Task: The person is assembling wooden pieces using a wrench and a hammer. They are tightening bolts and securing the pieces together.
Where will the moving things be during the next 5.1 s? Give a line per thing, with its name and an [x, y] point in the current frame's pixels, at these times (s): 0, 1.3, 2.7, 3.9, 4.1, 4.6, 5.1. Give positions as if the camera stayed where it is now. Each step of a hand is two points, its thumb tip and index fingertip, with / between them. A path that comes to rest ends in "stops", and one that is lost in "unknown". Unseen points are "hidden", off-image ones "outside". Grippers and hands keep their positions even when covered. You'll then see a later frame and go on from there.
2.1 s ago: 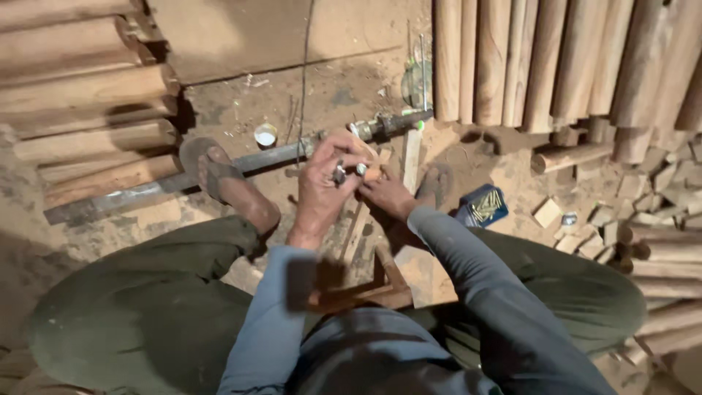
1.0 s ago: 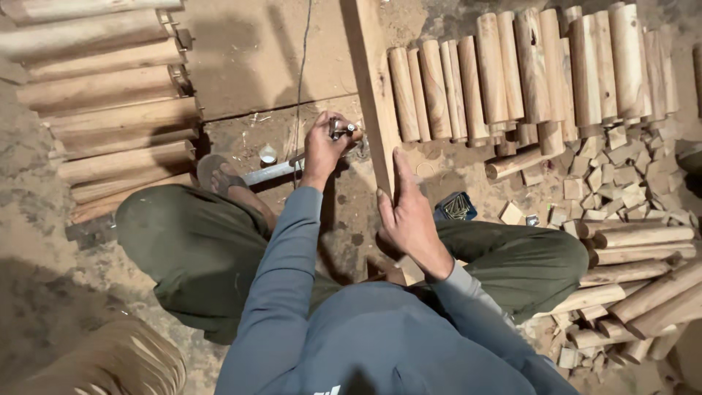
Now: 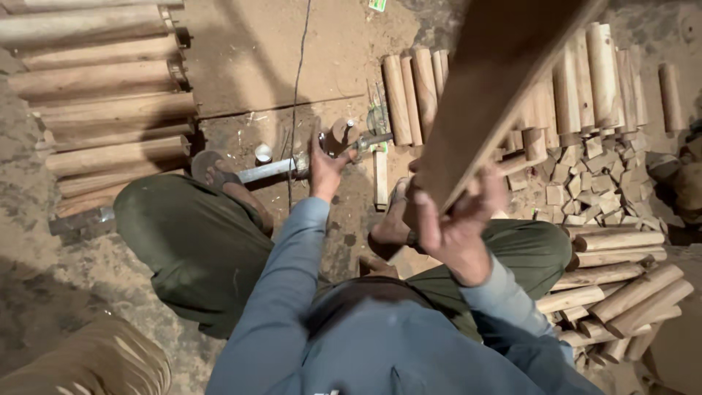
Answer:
flat wooden plank: [494, 104] [395, 147] [351, 227] stops
long ring spanner: hidden hidden [358, 188] [414, 142] [404, 126] [386, 161] [403, 111]
short open-end wrench: hidden hidden [340, 151] [351, 161] [350, 170] [352, 174] [353, 178]
metal bolt with nuts: [350, 123] [350, 123] [350, 123] [354, 135] [353, 138] stops
left hand: [356, 150]/[322, 123] [354, 157]/[334, 139] [356, 148]/[361, 140] [353, 156]/[346, 133] [355, 154]/[346, 137] [356, 155]/[348, 139] [359, 156]/[350, 142]
right hand: [420, 187]/[463, 153] [395, 190]/[418, 154] [354, 198]/[347, 206] [358, 133]/[361, 131] [357, 137]/[360, 133] stops

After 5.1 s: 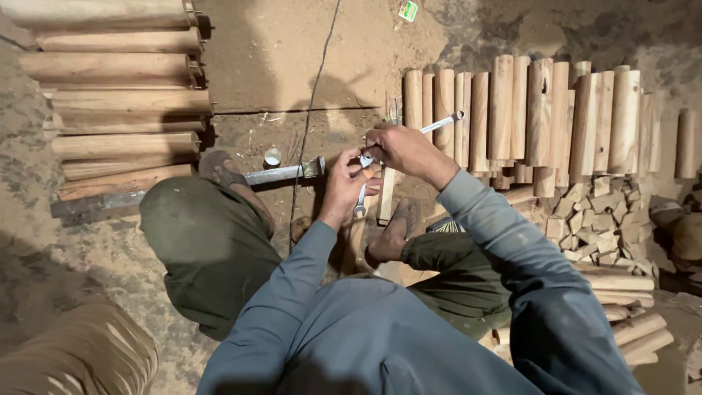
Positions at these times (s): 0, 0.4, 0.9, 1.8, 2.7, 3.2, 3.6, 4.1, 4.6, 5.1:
long ring spanner: [422, 131] [412, 148] [400, 168] [381, 180] [383, 187] [384, 176] [385, 167] [376, 127] [326, 148] [366, 176]
metal bolt with nuts: [366, 156] [367, 155] [356, 156] [347, 160] [352, 159] [357, 150] [362, 142] [362, 154] stops
left hand: [371, 169]/[363, 152] [369, 168]/[363, 152] [365, 162]/[368, 155] [368, 156]/[352, 148] [367, 150]/[363, 125] [375, 172]/[370, 141] [376, 161]/[348, 121] [376, 159]/[352, 144] [379, 157]/[350, 136] [379, 153]/[355, 134]
right hand: [370, 156]/[375, 150] [373, 156]/[372, 154] [416, 178]/[406, 180] [395, 185]/[387, 181] [399, 195]/[398, 189] [256, 76]/[265, 80] [406, 189]/[406, 165] [369, 62]/[365, 61] [249, 139]/[225, 123] [347, 229]/[333, 213]

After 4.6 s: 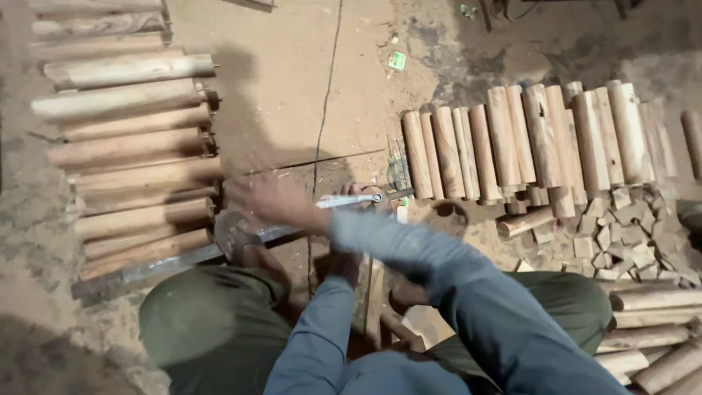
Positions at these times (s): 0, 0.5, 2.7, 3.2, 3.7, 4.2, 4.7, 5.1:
long ring spanner: [346, 201] [387, 225] [375, 237] [421, 210] [373, 180] [360, 229] [410, 225] [399, 227]
right hand: [271, 201]/[247, 188] [373, 279]/[358, 265] [336, 291]/[317, 271] [451, 184]/[438, 165] [335, 107]/[320, 102] [295, 255]/[266, 247] [439, 239]/[425, 218] [318, 120]/[289, 109]

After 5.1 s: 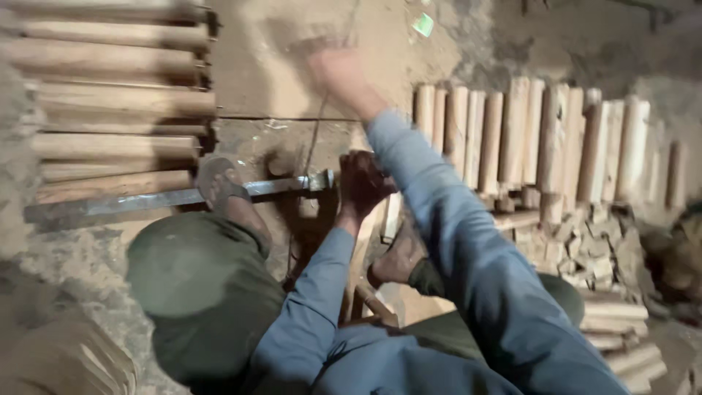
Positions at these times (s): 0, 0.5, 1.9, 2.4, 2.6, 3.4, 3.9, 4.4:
long ring spanner: [399, 202] [385, 203] [531, 166] [480, 181] [465, 185] [426, 197] [362, 219] [365, 218]
short open-end wrench: hidden hidden [354, 232] [373, 220] [373, 194] [363, 185] hidden hidden
metal bolt with nuts: [387, 171] [389, 173] [404, 193] [404, 193] [404, 193] [382, 183] [387, 184] [392, 188]
left hand: [405, 183]/[377, 161] [408, 179]/[382, 155] [363, 203]/[359, 196] [384, 223]/[385, 219] [377, 217]/[382, 219] [359, 199]/[367, 210] [350, 182]/[363, 205] [386, 195]/[364, 213]
right hand: [331, 68]/[301, 48] [351, 259]/[337, 238] [517, 195]/[500, 204] [479, 221]/[465, 233] [466, 221]/[454, 232] [424, 233]/[415, 228] [360, 229]/[351, 230] [355, 238]/[354, 250]

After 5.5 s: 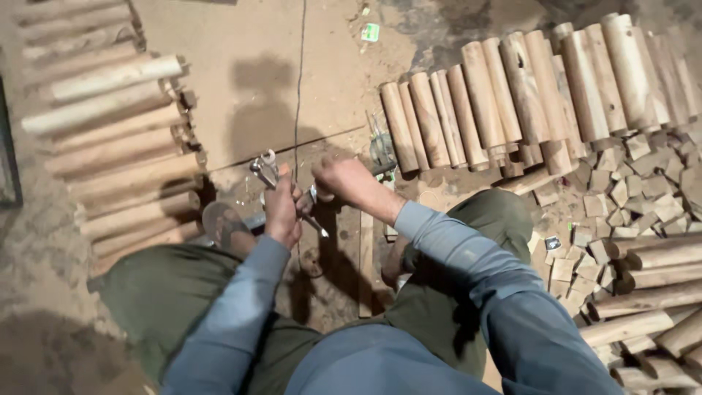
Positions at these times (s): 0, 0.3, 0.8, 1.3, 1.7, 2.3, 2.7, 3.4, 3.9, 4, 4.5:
long ring spanner: [291, 201] [295, 203] [299, 210] [301, 212] [302, 213] [304, 214] [301, 212] [307, 214] [306, 213] [307, 215] [324, 219]
short open-end wrench: [274, 173] [282, 167] [288, 174] [290, 177] [291, 178] [292, 180] [291, 180] [290, 183] [289, 182] [292, 182] [305, 178]
left hand: [285, 170]/[290, 189] [292, 171]/[298, 189] [296, 173]/[304, 192] [296, 175]/[306, 190] [297, 176]/[308, 192] [300, 181]/[307, 192] [298, 180]/[308, 193] [299, 184]/[307, 192] [302, 186]/[306, 194] [301, 184]/[307, 194] [315, 181]/[320, 184]
right hand: [322, 183]/[323, 174] [324, 185]/[317, 177] [315, 188]/[308, 179] [313, 192]/[309, 184] [317, 191]/[310, 183] [317, 190]/[316, 179] [319, 192]/[313, 188] [312, 188]/[315, 181] [318, 187]/[319, 180] [318, 189]/[316, 184] [320, 209]/[319, 195]

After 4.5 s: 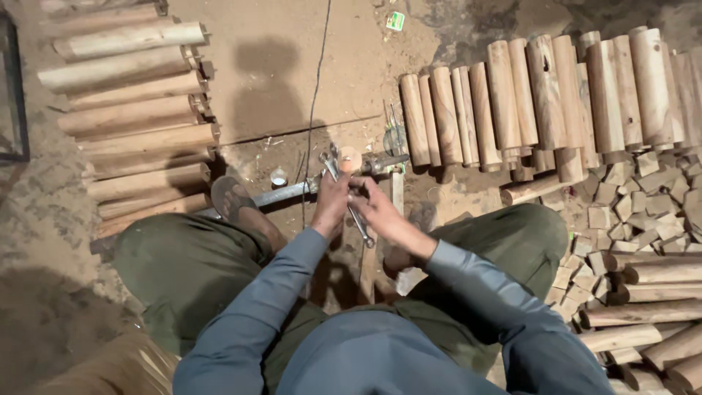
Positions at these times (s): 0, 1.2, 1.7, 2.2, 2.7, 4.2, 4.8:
long ring spanner: [350, 205] [326, 187] [374, 183] [338, 194] [332, 201] stops
short open-end wrench: [335, 162] [280, 138] [280, 136] [301, 139] [312, 154] stops
left hand: [345, 166]/[349, 171] [288, 132]/[299, 149] [294, 140]/[299, 152] [310, 142]/[316, 156] [322, 159]/[326, 172] [324, 159]/[330, 178] [325, 161]/[327, 180]
right hand: [349, 195]/[348, 181] [325, 186]/[311, 182] [377, 191]/[376, 192] [331, 184]/[334, 176] [348, 166]/[346, 158] [341, 169]/[343, 164] [342, 167]/[344, 161]

